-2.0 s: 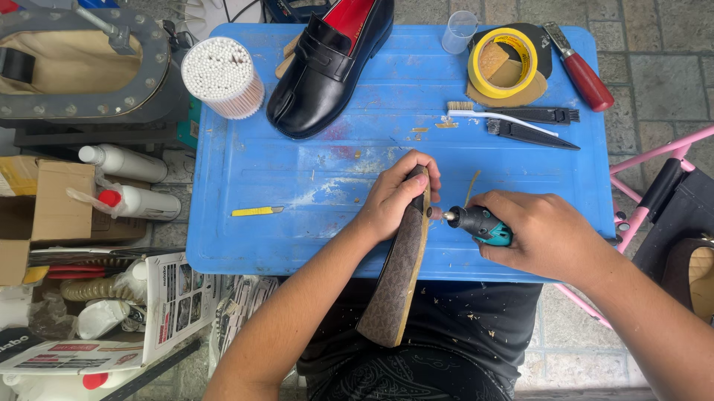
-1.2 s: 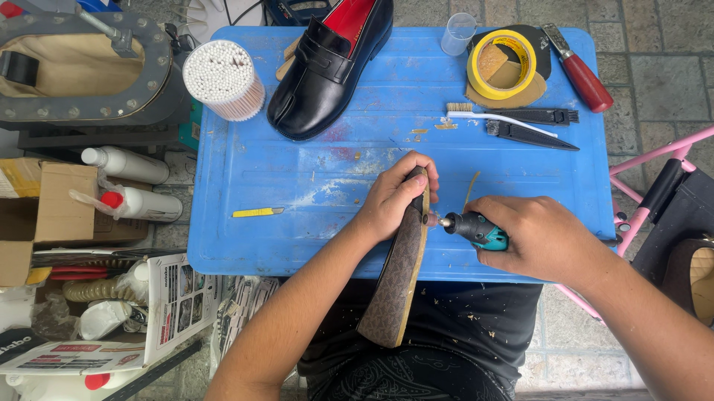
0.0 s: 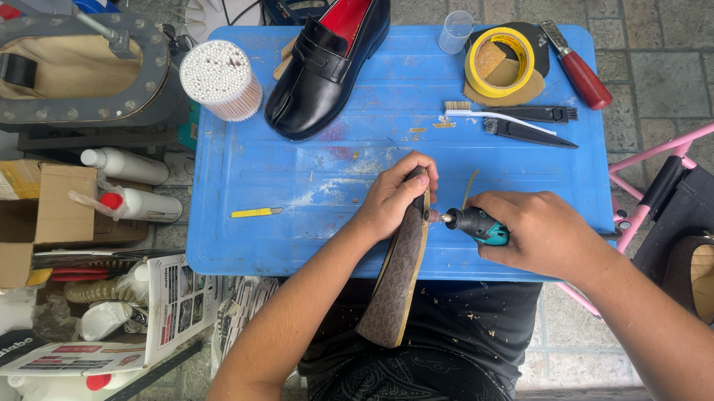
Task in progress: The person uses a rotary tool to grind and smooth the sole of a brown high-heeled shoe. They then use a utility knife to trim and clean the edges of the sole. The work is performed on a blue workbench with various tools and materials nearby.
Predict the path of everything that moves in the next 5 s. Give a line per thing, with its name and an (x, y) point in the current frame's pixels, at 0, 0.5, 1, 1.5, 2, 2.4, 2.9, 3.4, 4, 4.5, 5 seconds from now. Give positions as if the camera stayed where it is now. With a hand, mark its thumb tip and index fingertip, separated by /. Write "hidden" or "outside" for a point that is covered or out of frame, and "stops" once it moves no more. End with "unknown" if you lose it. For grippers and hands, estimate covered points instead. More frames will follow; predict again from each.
right hand: (481, 251)/(469, 205) (485, 256)/(466, 210) (482, 252)/(467, 204) (481, 259)/(467, 212) (488, 256)/(472, 207) (479, 248)/(469, 202) (481, 253)/(468, 208) (481, 257)/(466, 212) (484, 257)/(467, 213) (485, 259)/(467, 215) (485, 262)/(466, 220)

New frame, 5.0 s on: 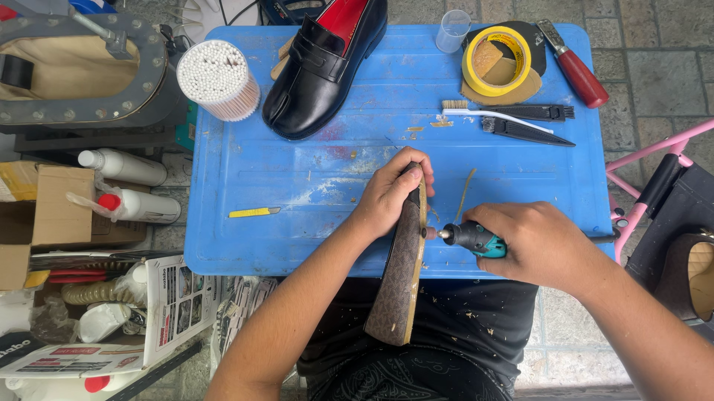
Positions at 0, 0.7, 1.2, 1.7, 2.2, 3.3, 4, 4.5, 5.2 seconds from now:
brown patterned shoe with buckle: (404, 260) (412, 247) (412, 247) (412, 248) (412, 248) (412, 249) (414, 248) (390, 221) (391, 209)
teal and black rotary tool: (495, 243) (498, 222) (497, 223) (496, 227) (497, 227) (497, 236) (549, 267) (532, 255) (493, 257)
left hand: (418, 170)/(429, 175) (416, 158)/(423, 168) (419, 159)/(425, 170) (418, 158)/(424, 170) (417, 158)/(425, 169) (417, 158)/(423, 170) (427, 197)/(377, 168) (417, 191)/(411, 176) (413, 191)/(416, 188)
right hand: (485, 261)/(465, 218) (487, 239)/(475, 199) (485, 242)/(469, 198) (486, 247)/(468, 203) (486, 243)/(468, 202) (485, 255)/(465, 213) (522, 288)/(522, 240) (517, 260)/(517, 214) (492, 262)/(467, 219)

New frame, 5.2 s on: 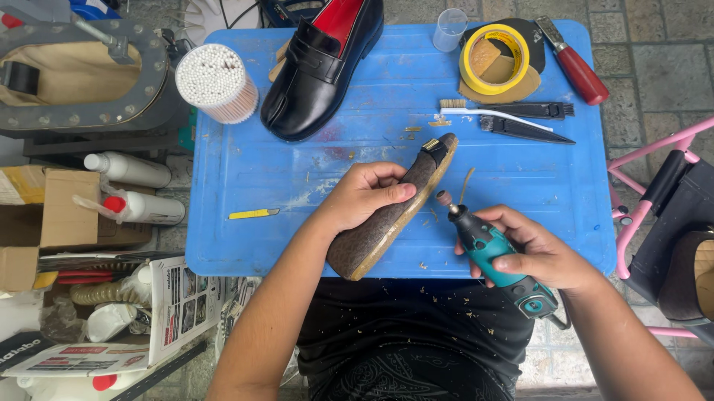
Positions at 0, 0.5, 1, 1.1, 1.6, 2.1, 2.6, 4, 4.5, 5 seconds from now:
brown patterned shoe with buckle: (393, 209) (394, 208) (394, 208) (394, 209) (395, 208) (396, 208) (397, 209) (426, 213) stops
teal and black rotary tool: (495, 257) (490, 259) (484, 259) (483, 259) (479, 263) (481, 263) (479, 264) (513, 208) stops
left hand: (415, 192)/(417, 189) (413, 189)/(416, 188) (413, 188)/(415, 187) (413, 188)/(416, 187) (415, 187)/(419, 188) (413, 187)/(418, 189) (413, 189)/(417, 191) (428, 192)/(424, 204) stops
right hand: (494, 262)/(468, 220) (492, 261)/(470, 215) (481, 263)/(463, 218) (480, 264)/(462, 219) (475, 269)/(456, 224) (474, 270)/(456, 224) (470, 273)/(454, 227) (497, 227)/(490, 183) (498, 231)/(486, 187) (499, 230)/(485, 187)

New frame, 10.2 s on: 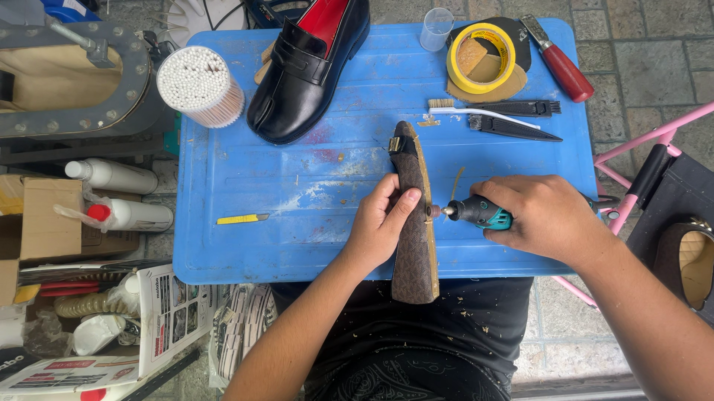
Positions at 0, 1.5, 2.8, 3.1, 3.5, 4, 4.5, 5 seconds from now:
teal and black rotary tool: (502, 215) (504, 222) (501, 222) (502, 225) (502, 228) stops
right hand: (489, 232)/(475, 190) (490, 240)/(476, 199) (489, 238)/(474, 200) (487, 241)/(471, 200) (491, 245)/(471, 201) (492, 247)/(474, 200) (490, 245)/(472, 201) (491, 248)/(470, 205)

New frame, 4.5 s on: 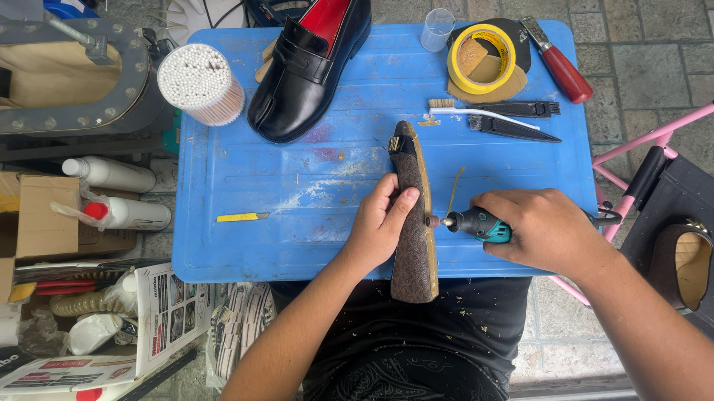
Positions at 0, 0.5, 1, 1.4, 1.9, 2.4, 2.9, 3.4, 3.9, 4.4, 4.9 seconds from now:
brown patterned shoe with buckle: (415, 214) (415, 213) (415, 213) (415, 213) (395, 176) (395, 201) (391, 194) (385, 185) (387, 184) (399, 170) (395, 170)
teal and black rotary tool: (501, 227) (501, 231) (501, 235) (505, 234) (508, 212) (513, 213) (515, 213) (514, 213) (511, 212) (497, 209) (480, 199)
left hand: (415, 190)/(414, 201) (416, 192)/(414, 202) (415, 192)/(413, 203) (416, 192)/(411, 205) (403, 153)/(401, 156) (412, 232)/(395, 179) (401, 226)/(401, 206) (398, 206)/(384, 209) (372, 203)/(372, 210) (395, 177)/(397, 166) (393, 179)/(400, 173)
right hand: (490, 245)/(473, 201) (491, 248)/(470, 204) (490, 253)/(470, 208) (493, 250)/(479, 212) (490, 230)/(487, 185) (492, 233)/(490, 189) (492, 232)/(490, 187) (492, 233)/(492, 187) (491, 231)/(491, 186) (480, 230)/(475, 181) (468, 220)/(460, 175)

